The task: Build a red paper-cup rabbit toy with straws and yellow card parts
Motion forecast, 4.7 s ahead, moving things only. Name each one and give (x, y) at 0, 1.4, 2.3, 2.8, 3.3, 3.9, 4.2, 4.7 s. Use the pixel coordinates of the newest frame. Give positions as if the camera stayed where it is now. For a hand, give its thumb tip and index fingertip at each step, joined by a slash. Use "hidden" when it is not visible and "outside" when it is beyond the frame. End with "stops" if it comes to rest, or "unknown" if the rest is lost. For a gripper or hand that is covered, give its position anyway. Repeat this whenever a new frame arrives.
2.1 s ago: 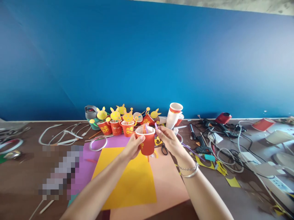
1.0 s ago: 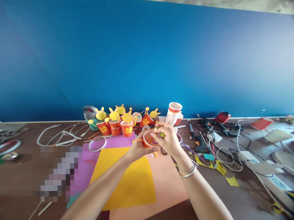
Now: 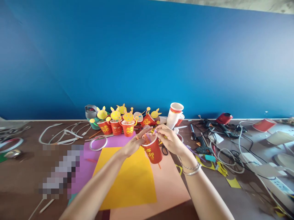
red paper cup with straws: (153, 149) (149, 137) (149, 148) (151, 147) (152, 151) (153, 142) (149, 140) (149, 144)
left hand: (147, 141)/(153, 129) (139, 126)/(146, 129) (142, 132)/(144, 139) (145, 133)/(143, 141) (150, 139)/(146, 145) (141, 125)/(146, 127) (149, 137)/(150, 124) (154, 156)/(154, 129)
right hand: (156, 133)/(156, 141) (158, 128)/(156, 131) (157, 139)/(163, 146) (158, 141)/(166, 149) (157, 141)/(165, 149) (159, 131)/(159, 137) (159, 132)/(156, 137) (155, 145)/(156, 151)

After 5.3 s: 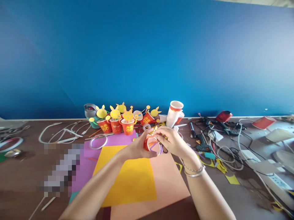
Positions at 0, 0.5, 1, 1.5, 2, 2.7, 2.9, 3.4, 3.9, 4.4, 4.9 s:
red paper cup with straws: (152, 145) (149, 145) (149, 141) (150, 142) (150, 137) (150, 135) (149, 137) (148, 140) (149, 136) (149, 139) (148, 136)
left hand: (156, 156)/(155, 131) (155, 146)/(153, 127) (154, 139)/(147, 122) (153, 138)/(147, 122) (142, 125)/(146, 122) (143, 126)/(143, 124) (145, 129)/(144, 128) (147, 129)/(147, 126) (148, 134)/(147, 121) (149, 136)/(151, 127) (149, 133)/(149, 123)
right hand: (157, 135)/(153, 138) (154, 135)/(153, 133) (158, 131)/(158, 130) (156, 129)/(157, 129) (150, 142)/(152, 131) (151, 141)/(153, 128) (149, 146)/(148, 133) (149, 145)/(147, 132) (147, 142)/(148, 129) (160, 128)/(160, 128) (158, 128)/(157, 126)

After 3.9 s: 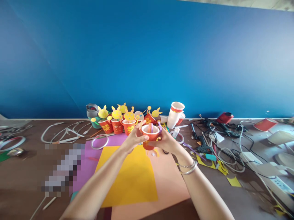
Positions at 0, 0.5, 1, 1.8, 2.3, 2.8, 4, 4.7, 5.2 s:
left hand: (150, 135)/(149, 122) (151, 137)/(153, 127) (151, 134)/(151, 124) (151, 134)/(149, 124) (141, 123)/(144, 120) (133, 122)/(134, 119) (139, 132)/(140, 131) (136, 156)/(140, 155) (136, 155)/(140, 155)
right hand: (149, 143)/(150, 129) (162, 128)/(161, 129) (160, 129)/(159, 126) (153, 143)/(152, 131) (153, 141)/(152, 131) (154, 144)/(156, 142) (139, 179)/(140, 166) (148, 146)/(150, 146) (155, 136)/(158, 131)

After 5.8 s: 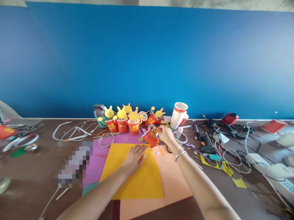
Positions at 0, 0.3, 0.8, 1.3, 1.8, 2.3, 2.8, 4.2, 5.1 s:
red paper cup with straws: (151, 138) (151, 138) (151, 138) (151, 138) (151, 138) (151, 138) (151, 138) (157, 139) (157, 127)
small clear tape roll: (151, 127) (151, 129) (149, 152) (152, 160) (157, 149) (154, 154) (154, 156) (149, 159) (149, 158)
left hand: (143, 155)/(148, 148) (143, 155)/(148, 143) (139, 149)/(144, 143) (142, 157)/(148, 153) (148, 164)/(151, 160) (140, 164)/(149, 169) (143, 162)/(150, 160) (148, 164)/(149, 155) (147, 164)/(149, 155)
right hand: (159, 129)/(157, 129) (153, 128)/(153, 128) (150, 147)/(152, 149) (157, 156)/(159, 160) (161, 150)/(157, 155) (159, 151)/(159, 157) (159, 153)/(161, 158) (163, 145)/(161, 139) (160, 133)/(159, 123)

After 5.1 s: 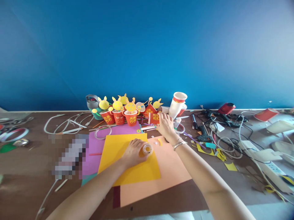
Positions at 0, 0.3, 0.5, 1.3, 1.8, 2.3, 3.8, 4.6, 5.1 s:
white pen with teal end: (148, 128) (148, 128) (148, 128) (148, 128) (148, 128) (148, 128) (148, 128) (160, 133) (163, 135)
right hand: (158, 124)/(158, 115) (159, 125)/(157, 114) (163, 124)/(160, 113) (158, 130)/(156, 133) (154, 127)/(152, 128) (155, 129)/(152, 129) (151, 131)/(149, 129) (155, 132)/(157, 136) (157, 135)/(159, 140)

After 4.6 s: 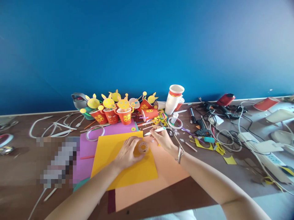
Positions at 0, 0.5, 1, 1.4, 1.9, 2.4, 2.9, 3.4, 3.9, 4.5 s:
white pen with teal end: (155, 131) (157, 135) (156, 136) (156, 136) (156, 138) (158, 141) (160, 147) (160, 156) (150, 165) (156, 162)
left hand: (143, 153)/(142, 140) (143, 151)/(146, 150) stops
right hand: (150, 130)/(152, 134) (152, 133)/(154, 138) (152, 136)/(155, 139) (153, 136)/(156, 138) (153, 139)/(155, 140) (153, 141)/(154, 144) (153, 146)/(155, 150) (153, 154)/(155, 157) (146, 162)/(146, 164) (151, 160)/(151, 161)

